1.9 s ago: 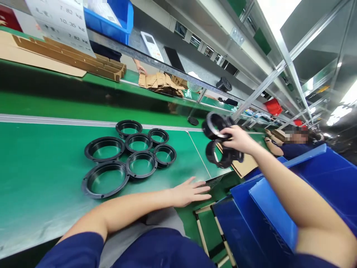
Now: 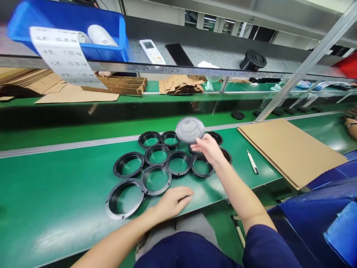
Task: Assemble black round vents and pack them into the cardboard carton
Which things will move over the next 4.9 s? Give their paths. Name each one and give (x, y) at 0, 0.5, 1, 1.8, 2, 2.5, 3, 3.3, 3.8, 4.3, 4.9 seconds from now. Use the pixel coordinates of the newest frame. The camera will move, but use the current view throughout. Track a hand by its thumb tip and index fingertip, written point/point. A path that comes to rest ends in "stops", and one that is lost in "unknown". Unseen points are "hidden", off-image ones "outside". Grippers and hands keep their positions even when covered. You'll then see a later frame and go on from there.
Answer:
black louvered vent cover: (190, 130) (180, 179) (180, 180) (188, 189) (191, 189) (198, 185) (206, 184) (208, 183) (212, 185) (226, 157) (204, 179)
left hand: (190, 197)/(194, 195) (165, 171)/(183, 170) (158, 176)/(181, 170) (166, 177)/(184, 169) (167, 176)/(187, 167) (177, 172)/(194, 165) (187, 170)/(204, 168) (190, 169)/(206, 168) (198, 169)/(215, 171) (203, 169)/(214, 170) (195, 168)/(204, 161)
right hand: (195, 135)/(202, 140) (186, 197)/(185, 189) (174, 210)/(173, 191) (198, 183)/(188, 181) (210, 182)/(195, 176) (218, 185)/(204, 177) (226, 182)/(211, 176) (227, 182)/(213, 174) (207, 209)/(210, 174) (218, 173)/(225, 149) (215, 178)/(205, 173)

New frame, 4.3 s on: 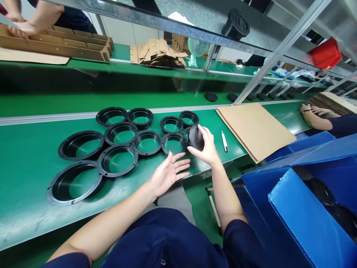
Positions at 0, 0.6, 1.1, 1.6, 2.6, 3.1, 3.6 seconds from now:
black louvered vent cover: (195, 138) (170, 159) (158, 163) (124, 181) outside outside hidden
black flanged ring: (75, 182) (75, 182) (75, 182) (75, 182) outside outside hidden
left hand: (170, 150)/(184, 151) (160, 149)/(172, 141) (143, 150)/(162, 148) (114, 159)/(131, 157) outside outside outside
right hand: (185, 153)/(195, 129) (179, 158)/(172, 154) (171, 155)/(162, 154) (124, 210)/(115, 165) outside outside unknown

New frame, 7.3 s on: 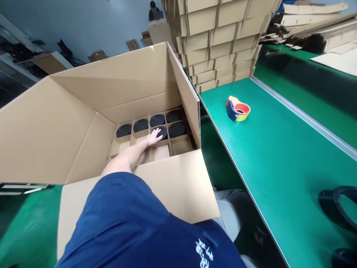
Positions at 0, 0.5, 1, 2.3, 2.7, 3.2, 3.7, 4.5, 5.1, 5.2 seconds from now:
left hand: (162, 134)/(161, 130) (158, 130)/(157, 131) (332, 252)/(343, 249) outside outside outside outside outside outside outside

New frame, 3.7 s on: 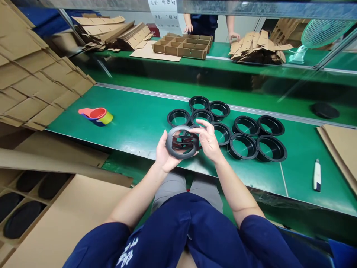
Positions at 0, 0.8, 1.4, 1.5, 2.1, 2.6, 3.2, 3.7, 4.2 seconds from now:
black louvered vent cover: (182, 142) (182, 144) (182, 145) (182, 146) (182, 148) (198, 139) (136, 137) (131, 140) hidden
black flanged ring: (194, 138) (194, 138) (194, 138) (194, 138) (194, 138) (190, 138) (137, 142) (134, 145) hidden
left hand: (167, 130)/(184, 129) (168, 131)/(184, 131) (168, 133)/(185, 133) (167, 133)/(185, 133) (171, 136)/(186, 136) (186, 138)/(183, 132) (132, 142)/(132, 137) (105, 159)/(111, 156) (119, 162)/(125, 158)
right hand: (199, 136)/(187, 133) (202, 139)/(191, 135) (203, 141)/(191, 137) (203, 141)/(191, 137) (179, 173)/(181, 143) (191, 151)/(202, 123) (140, 152)/(135, 127) (124, 140)/(122, 122) unknown

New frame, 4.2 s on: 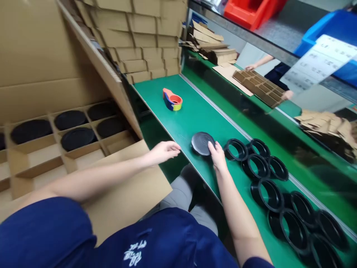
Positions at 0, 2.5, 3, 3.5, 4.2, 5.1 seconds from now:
black louvered vent cover: outside outside outside outside (296, 219) (269, 192)

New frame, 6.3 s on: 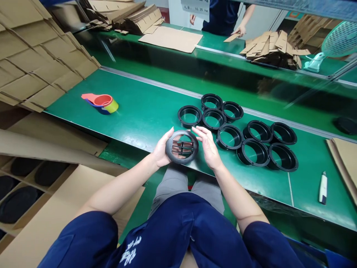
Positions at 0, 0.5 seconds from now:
black louvered vent cover: (182, 147) (175, 128)
left hand: (173, 128)/(188, 134) (162, 119)/(179, 125)
right hand: (200, 144)/(188, 134) (174, 141)/(173, 114)

